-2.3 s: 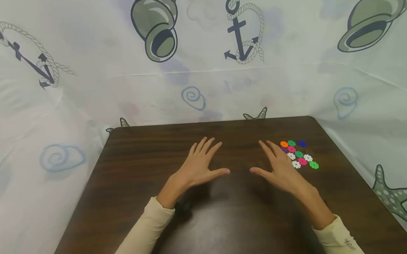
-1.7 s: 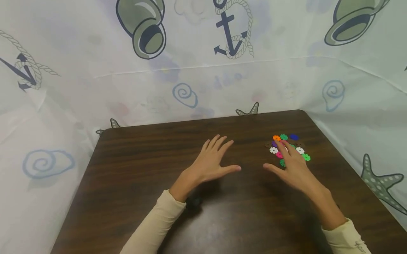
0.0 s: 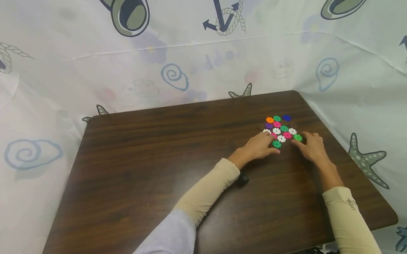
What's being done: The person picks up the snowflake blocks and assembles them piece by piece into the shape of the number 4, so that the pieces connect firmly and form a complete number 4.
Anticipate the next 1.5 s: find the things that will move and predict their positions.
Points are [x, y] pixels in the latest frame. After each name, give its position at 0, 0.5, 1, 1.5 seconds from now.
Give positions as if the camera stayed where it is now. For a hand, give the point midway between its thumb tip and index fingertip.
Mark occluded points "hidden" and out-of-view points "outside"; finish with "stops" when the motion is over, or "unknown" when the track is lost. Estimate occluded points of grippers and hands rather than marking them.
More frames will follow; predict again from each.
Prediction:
dark green snowflake block: [277, 144] [277, 144] [277, 145] [268, 141]

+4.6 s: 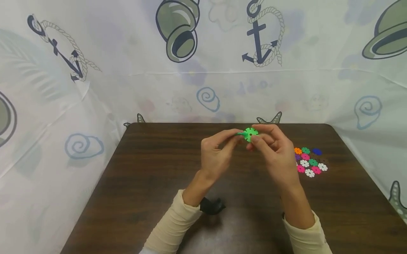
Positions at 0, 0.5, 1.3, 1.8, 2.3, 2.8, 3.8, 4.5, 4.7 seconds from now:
white snowflake block: [322, 167] [322, 167] [322, 167] [322, 167] [322, 167] [323, 166] [327, 135] [322, 129] [318, 129]
right hand: [248, 132] [285, 130] [326, 139] [326, 154] [320, 163] [322, 164] [324, 137] [318, 130] [313, 131]

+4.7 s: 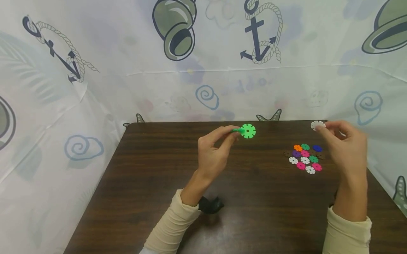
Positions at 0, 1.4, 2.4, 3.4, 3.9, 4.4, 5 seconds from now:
white snowflake block: [318, 126] [299, 124] [277, 130] [268, 134] [268, 134] [265, 134] [258, 136]
left hand: [234, 132] [238, 134] [239, 136] stops
right hand: [313, 128] [296, 126] [274, 132] [263, 135] [264, 135] [260, 137] [254, 138]

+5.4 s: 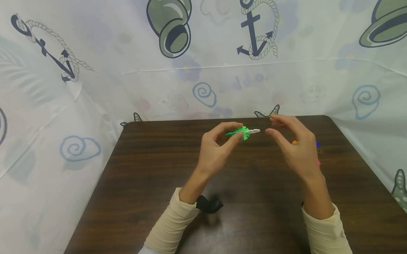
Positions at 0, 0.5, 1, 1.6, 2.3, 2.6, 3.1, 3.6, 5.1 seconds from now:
blue snowflake block: [317, 144] [317, 144] [317, 144] [317, 144] [317, 144] [314, 142] [315, 144] [314, 130] [292, 108]
right hand: [264, 125] [313, 114] [321, 126] [316, 141] [312, 140] [313, 142] [314, 145] [312, 129] [294, 114]

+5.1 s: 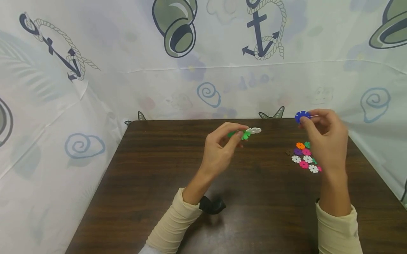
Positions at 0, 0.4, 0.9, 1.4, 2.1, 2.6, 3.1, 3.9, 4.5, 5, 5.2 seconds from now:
light green snowflake block: [245, 135] [247, 136] [247, 136] [247, 136] [249, 138] [243, 138] [240, 137] [236, 136] stops
blue snowflake block: [303, 117] [299, 120] [290, 126] [278, 130] [271, 132] [268, 132] [264, 132] [259, 131] stops
left hand: [240, 131] [240, 132] [241, 133] [241, 133] [244, 134] [247, 138] [246, 136] stops
right hand: [299, 116] [295, 119] [286, 124] [275, 128] [268, 131] [266, 132] [262, 130] [310, 113] [334, 124] [333, 141] [332, 142]

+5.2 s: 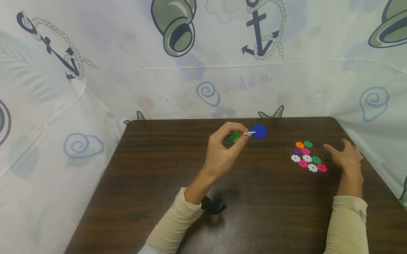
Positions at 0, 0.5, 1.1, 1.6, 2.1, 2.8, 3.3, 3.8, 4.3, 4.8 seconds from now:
dark green snowflake block: [308, 144] [308, 144] [308, 144] [310, 146] [311, 146] [307, 134] [305, 122] [306, 119] [300, 120] [293, 123]
right hand: [331, 142] [321, 141] [307, 139] [307, 144] [309, 145] [304, 132] [300, 121] [302, 118] [295, 120] [290, 124]

